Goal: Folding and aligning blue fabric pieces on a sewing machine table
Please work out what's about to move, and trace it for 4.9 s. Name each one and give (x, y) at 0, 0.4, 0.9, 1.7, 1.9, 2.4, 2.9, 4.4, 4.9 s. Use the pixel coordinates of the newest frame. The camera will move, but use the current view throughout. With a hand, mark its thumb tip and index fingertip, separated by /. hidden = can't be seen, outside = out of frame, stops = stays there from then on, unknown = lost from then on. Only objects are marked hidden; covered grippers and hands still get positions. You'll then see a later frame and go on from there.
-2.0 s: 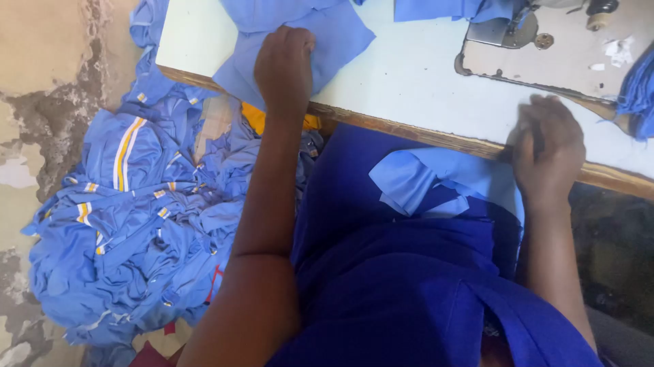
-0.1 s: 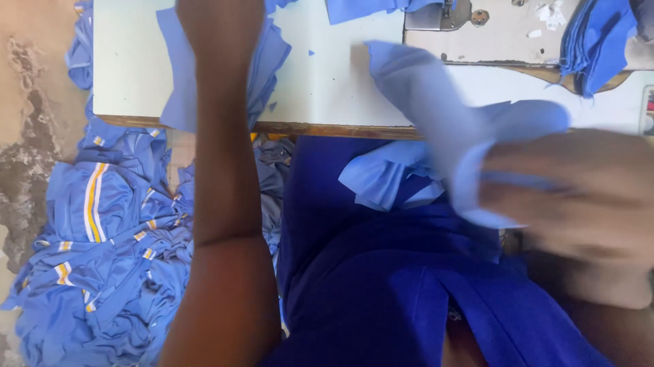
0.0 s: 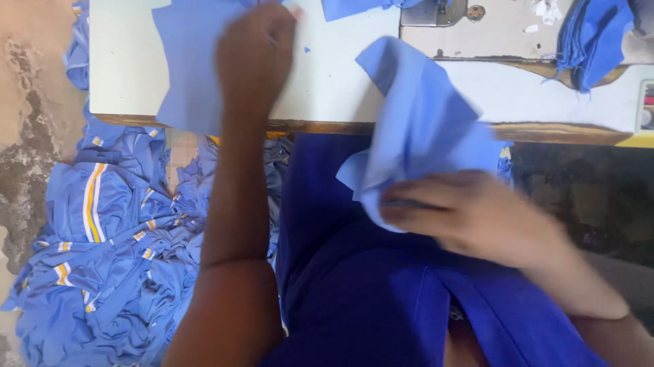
blue seamed fabric panel: (424, 127) (410, 136) (399, 124) (389, 110) (389, 110) (389, 110) (401, 130) (394, 110) (394, 100)
small blue fabric piece: hidden hidden hidden (533, 107) (509, 95) (504, 88) (455, 73) (440, 36) (441, 22)
left hand: (286, 21)/(285, 44) (402, 102)/(383, 72) (386, 74)/(399, 57) (524, 115)/(521, 113) (514, 102)/(500, 103) (492, 97)/(493, 85) (448, 72)/(438, 71) (442, 50)/(441, 12) (443, 40)/outside
right hand: (424, 236)/(395, 215) (414, 169)/(408, 140) (420, 137)/(432, 97) (575, 98)/(575, 91) (545, 101)/(553, 100) (510, 95)/(514, 91) (635, 58)/(617, 80) unknown

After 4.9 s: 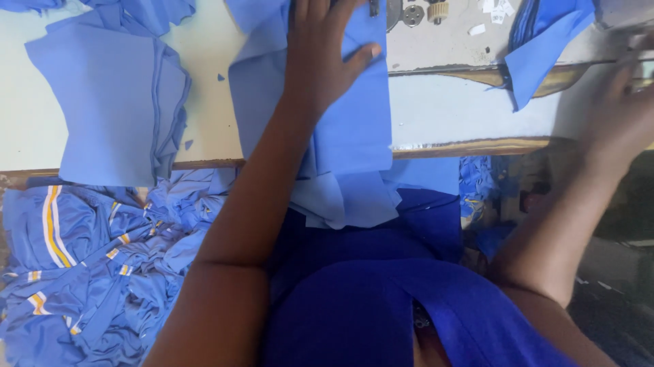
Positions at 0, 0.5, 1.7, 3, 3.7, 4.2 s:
blue seamed fabric panel: (329, 117) hidden (293, 126) (303, 105) (326, 106) (334, 84)
small blue fabric piece: (540, 59) (540, 59) (540, 59) (540, 59) (540, 59) (534, 75)
small white label: hidden hidden (392, 112) (381, 122) hidden hidden
right hand: (630, 58)/(640, 32) (491, 40)/(485, 22) (397, 118)/(394, 118) (375, 180)/(374, 153) (361, 133)/(362, 97) (501, 79)/(513, 66)

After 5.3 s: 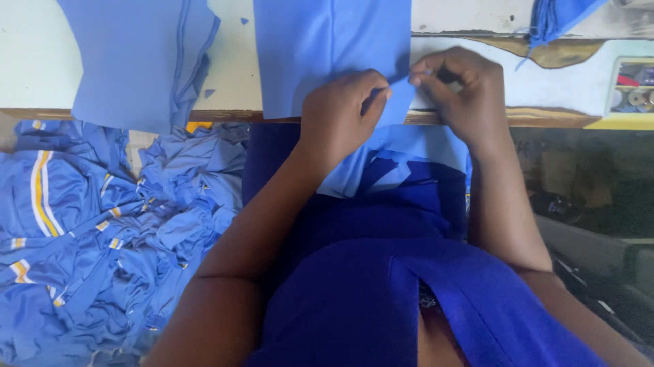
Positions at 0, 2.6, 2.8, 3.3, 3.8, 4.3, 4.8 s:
blue seamed fabric panel: hidden hidden (143, 40) (275, 82) (412, 106) (376, 106) (339, 82)
small blue fabric piece: hidden hidden hidden hidden hidden outside (507, 55)
left hand: (385, 92)/(383, 94) outside (155, 36)/(136, 14) (392, 117)/(393, 105) outside (396, 57)/(406, 20) (445, 86)/(482, 51)
right hand: (414, 74)/(414, 75) (512, 76)/(534, 73) (456, 79)/(471, 45) (406, 122)/(423, 91) (481, 218)/(483, 219) (563, 30)/(561, 5) (520, 92)/(505, 83)

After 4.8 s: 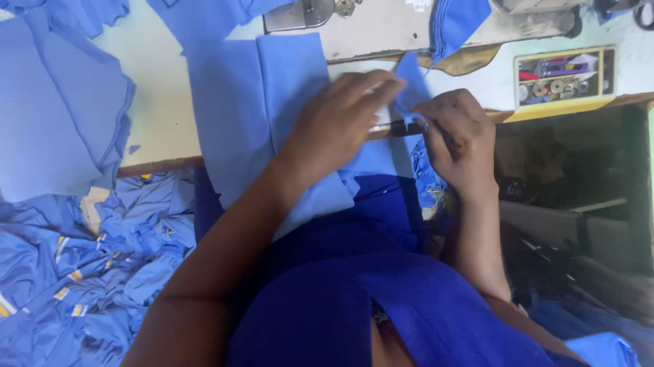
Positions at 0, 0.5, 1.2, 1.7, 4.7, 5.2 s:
blue seamed fabric panel: (271, 122) (271, 122) (280, 142) (274, 135) (269, 104) (261, 116)
small blue fabric piece: (411, 87) (397, 97) (312, 83) (291, 64) hidden hidden
left hand: (369, 117)/(391, 84) (405, 114)/(382, 118) (286, 68)/(275, 67) (261, 55)/(254, 50) (324, 105)/(314, 65) (319, 106)/(309, 71)
right hand: (430, 116)/(417, 110) (420, 114)/(424, 109) (514, 56)/(533, 24) (315, 82)/(314, 76) outside (393, 68)/(391, 69)

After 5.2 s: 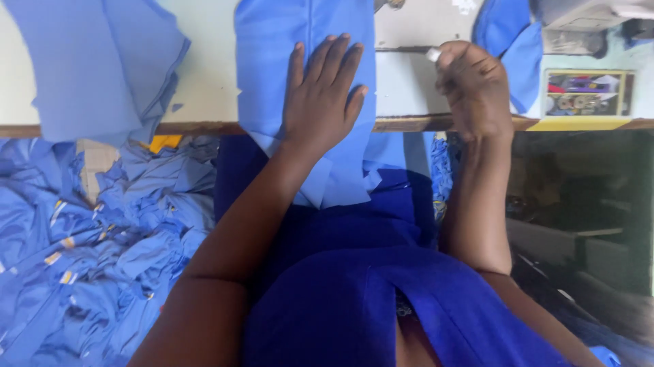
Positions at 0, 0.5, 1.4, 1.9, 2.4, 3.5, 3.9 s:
blue seamed fabric panel: (307, 87) (312, 94) (316, 92) (327, 85) (325, 43) (310, 54) (308, 49)
small blue fabric piece: hidden hidden hidden hidden hidden (373, 100) (370, 83)
small white label: (433, 54) (367, 91) (375, 90) (370, 45) hidden hidden hidden
left hand: (364, 85)/(361, 49) (362, 84)/(365, 63) (367, 86)/(365, 61) (361, 37)/(359, 4) outside (362, 87)/(360, 92) (370, 94)/(373, 71)
right hand: (442, 56)/(440, 57) (386, 83)/(367, 88) (376, 124)/(373, 89) (371, 84)/(372, 44) (474, 50)/(477, 28) (392, 77)/(388, 76) (373, 47)/(369, 45)

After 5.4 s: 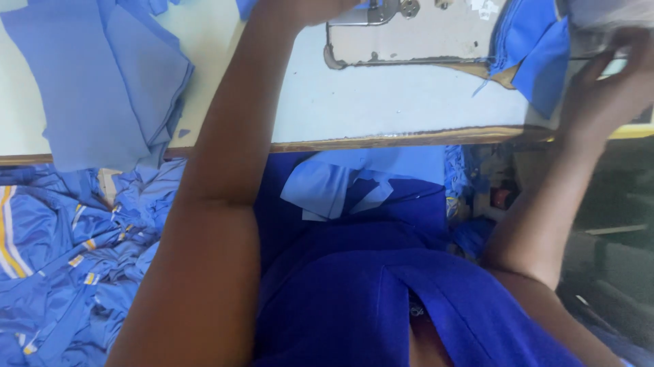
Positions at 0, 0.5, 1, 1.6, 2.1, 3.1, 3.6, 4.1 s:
blue seamed fabric panel: (247, 8) (259, 6) (275, 3) (275, 3) (275, 3) (275, 3) hidden hidden
blue seamed fabric panel: hidden hidden hidden (161, 85) (452, 136) (325, 111) stops
small blue fabric piece: (545, 71) (545, 71) (545, 71) (545, 71) (545, 71) (508, 79) (467, 97) (475, 97)
right hand: (616, 52)/(618, 38) (609, 26)/(617, 9) (374, 107)/(370, 81) (401, 137)/(409, 95) (584, 161)/(591, 125) (503, 106)/(495, 109) (453, 112)/(459, 114) (525, 91)/(509, 103)

